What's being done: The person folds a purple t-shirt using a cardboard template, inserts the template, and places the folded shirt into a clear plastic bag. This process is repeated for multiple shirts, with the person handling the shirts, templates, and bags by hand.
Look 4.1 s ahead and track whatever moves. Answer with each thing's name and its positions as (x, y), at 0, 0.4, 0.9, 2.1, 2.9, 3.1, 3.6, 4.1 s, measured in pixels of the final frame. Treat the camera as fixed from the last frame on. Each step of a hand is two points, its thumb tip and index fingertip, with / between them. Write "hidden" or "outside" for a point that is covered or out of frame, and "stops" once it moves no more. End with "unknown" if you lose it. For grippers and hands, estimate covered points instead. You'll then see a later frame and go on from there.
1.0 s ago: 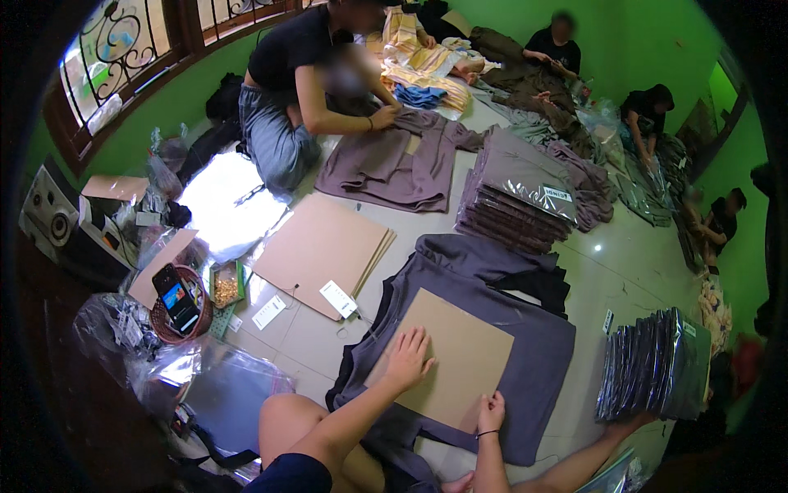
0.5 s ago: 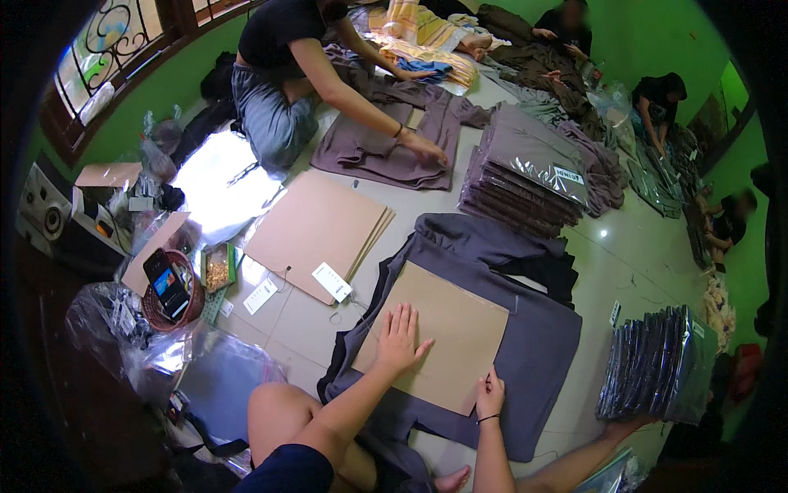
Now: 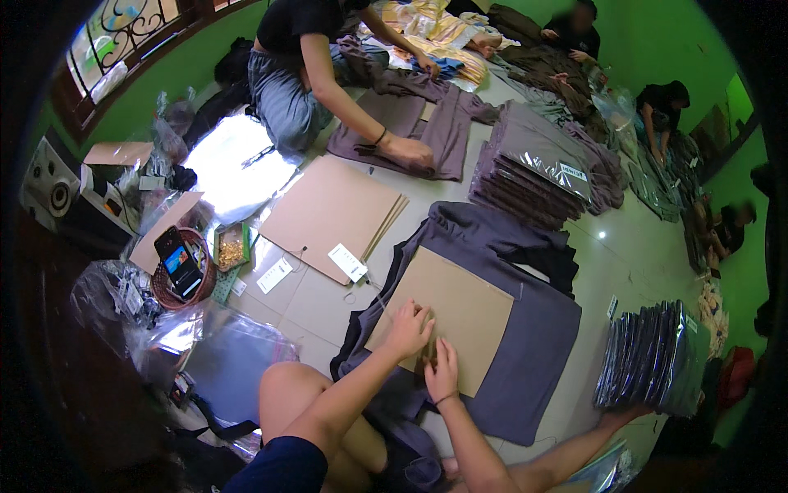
purple long-sleeved shirt: (515, 303) (515, 303) (515, 303) (513, 321) (515, 328) (533, 339) (512, 323) (517, 319)
left hand: (430, 327)/(425, 305) (436, 332)/(431, 306) (439, 351)/(429, 304) (421, 363)/(435, 313) (418, 354)/(418, 318) (420, 331)/(417, 309) (389, 327)/(396, 303) (376, 326)/(377, 312)
right hand: (429, 359)/(435, 346) (473, 346)/(471, 347) (513, 306)/(514, 305) (418, 404)/(426, 402) outside (531, 429)/(506, 420) (518, 416)/(525, 403) (542, 382)/(542, 386)

